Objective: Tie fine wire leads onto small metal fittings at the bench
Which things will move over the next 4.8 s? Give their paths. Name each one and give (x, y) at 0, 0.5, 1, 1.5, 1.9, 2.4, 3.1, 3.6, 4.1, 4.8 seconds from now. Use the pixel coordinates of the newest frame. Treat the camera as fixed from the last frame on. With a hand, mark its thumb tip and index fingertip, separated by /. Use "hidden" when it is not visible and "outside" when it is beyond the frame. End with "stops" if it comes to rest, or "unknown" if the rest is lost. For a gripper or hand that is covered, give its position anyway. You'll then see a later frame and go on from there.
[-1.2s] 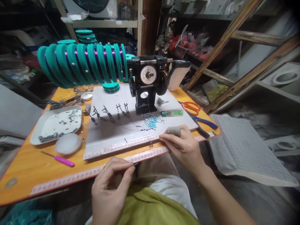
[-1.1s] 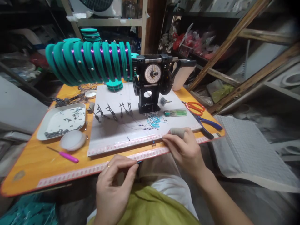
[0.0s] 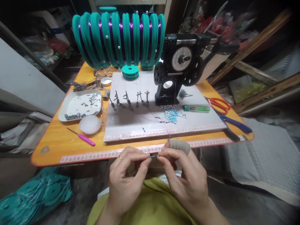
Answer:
small blue fitting: (153, 156) (154, 162) (156, 163) hidden hidden hidden hidden hidden hidden hidden
left hand: (147, 159)/(150, 159) (146, 161)/(150, 159) (150, 163)/(153, 163) (129, 156)/(136, 153) (138, 154)/(142, 154) (139, 155)/(144, 154) (143, 155)/(150, 153) (140, 155)/(147, 152) (139, 154)/(145, 153) (135, 154)/(143, 153)
right hand: (163, 156)/(161, 157) (154, 163)/(160, 160) (162, 163)/(160, 163) (170, 148)/(168, 147) (153, 162)/(147, 148) (171, 160)/(167, 147) (179, 163)/(176, 146) (183, 162)/(177, 146) stops

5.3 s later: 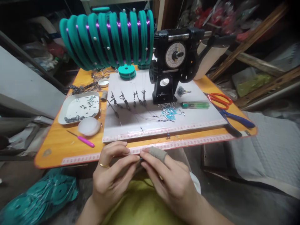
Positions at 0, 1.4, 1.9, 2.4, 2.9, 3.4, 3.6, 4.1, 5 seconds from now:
small blue fitting: (141, 160) hidden hidden hidden (129, 164) hidden hidden hidden (124, 159)
left hand: (129, 160)/(136, 159) (123, 170)/(120, 165) (120, 170)/(114, 166) (124, 167)/(125, 168) (126, 169)/(127, 170) (131, 154)/(135, 154) (133, 152)/(136, 154) (134, 152)/(136, 154) (125, 160)/(124, 163)
right hand: (149, 165)/(143, 153) (133, 165)/(120, 158) (129, 163)/(120, 165) (130, 167)/(122, 170) (146, 156)/(139, 154) (160, 158)/(155, 150) (153, 160)/(147, 151) (163, 160)/(156, 147) (185, 154)/(181, 156)

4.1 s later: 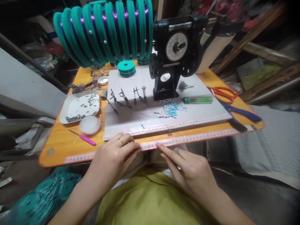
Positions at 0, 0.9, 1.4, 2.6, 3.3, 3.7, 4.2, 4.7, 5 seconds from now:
small blue fitting: hidden (128, 156) (134, 162) hidden (137, 159) (143, 162) (147, 161) (151, 161) (159, 163)
fine purple line: hidden hidden (158, 95) (152, 97) (148, 116) (150, 120) (158, 100) (155, 118) (160, 121)
left hand: (137, 149)/(140, 150) (128, 156)/(128, 159) (137, 163)/(136, 160) (126, 154)/(131, 156) (138, 162)/(136, 169) (139, 164)/(141, 169) (142, 163)/(147, 165) (152, 162)/(150, 167) (160, 162)/(159, 161)
right hand: (166, 156)/(159, 144) (189, 150)/(185, 152) (178, 177)/(170, 165) (137, 136)/(132, 142) (155, 148)/(146, 150) (155, 169)/(143, 169) (140, 145)/(136, 151) (158, 163)/(154, 163) (164, 165)/(160, 167)

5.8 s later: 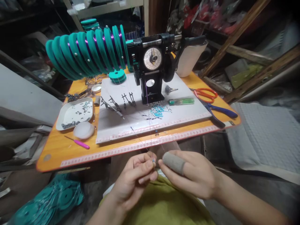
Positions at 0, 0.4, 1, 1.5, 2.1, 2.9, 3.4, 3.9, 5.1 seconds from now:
small blue fitting: (154, 162) (144, 162) hidden hidden hidden hidden hidden hidden hidden
fine purple line: (150, 122) (144, 124) (130, 112) (129, 113) (133, 113) (132, 113) (135, 108) (134, 112) (134, 112)
left hand: (155, 161)/(156, 167) (138, 166)/(143, 170) (114, 161)/(119, 165) (122, 163)/(118, 171) (128, 163)/(124, 169) (121, 165)/(123, 170) (126, 164)/(131, 165) (125, 167)/(127, 169) (126, 166)/(125, 175)
right hand: (168, 169)/(159, 168) (158, 169)/(148, 172) (126, 149)/(115, 156) (131, 161)/(119, 171) (125, 171)/(129, 172) (125, 174)/(128, 170) (124, 147)/(120, 152) (127, 172)/(131, 171) (129, 179)/(131, 173)

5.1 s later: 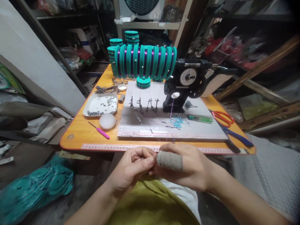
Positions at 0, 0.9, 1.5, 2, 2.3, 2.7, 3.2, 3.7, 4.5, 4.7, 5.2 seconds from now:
fine purple line: (170, 116) (170, 116) (171, 113) (169, 117) (169, 116) (172, 125) (173, 127) (170, 126) (168, 112) (166, 112) (165, 123)
left hand: (158, 160)/(151, 168) (154, 157)/(150, 164) (154, 162)/(158, 166) (156, 158)/(154, 164) (159, 162)/(155, 168) (169, 165)/(165, 171) (173, 165)/(169, 170) (157, 168)/(163, 172) (146, 161)/(153, 161) (140, 155)/(144, 158) (153, 159)/(153, 167)
right hand: (158, 172)/(157, 168) (154, 172)/(158, 169) (157, 145)/(153, 147) (159, 169)/(158, 166) (162, 173)/(160, 172) (178, 185)/(178, 191) (180, 175)/(180, 179) (170, 182)/(166, 181) (144, 140)/(143, 144) (156, 145)/(150, 141) (150, 165)/(150, 163)

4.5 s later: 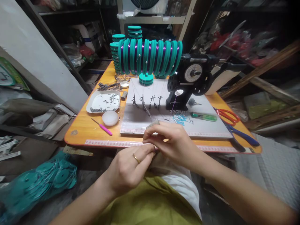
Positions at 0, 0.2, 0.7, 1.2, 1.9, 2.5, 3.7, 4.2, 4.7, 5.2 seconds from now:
small blue fitting: hidden hidden hidden (170, 161) (172, 161) (164, 159) hidden hidden hidden hidden
fine purple line: (172, 109) (170, 109) (169, 121) (174, 126) (174, 127) (173, 121) (169, 110) (170, 107) (171, 107) hidden
left hand: (149, 158)/(156, 157) (143, 152)/(147, 155) (156, 156)/(155, 164) (172, 161)/(169, 170) (174, 162)/(172, 168) (156, 163)/(164, 166) (142, 150)/(147, 153) (155, 151)/(149, 159) (158, 149)/(149, 156) (139, 142)/(138, 135)
right hand: (148, 137)/(146, 141) (159, 142)/(153, 138) (153, 162)/(153, 160) (180, 170)/(170, 167) (182, 168)/(178, 169) (170, 167)/(163, 169) (156, 148)/(149, 147) (157, 152)/(154, 153) (157, 150)/(154, 152) (159, 142)/(157, 143)

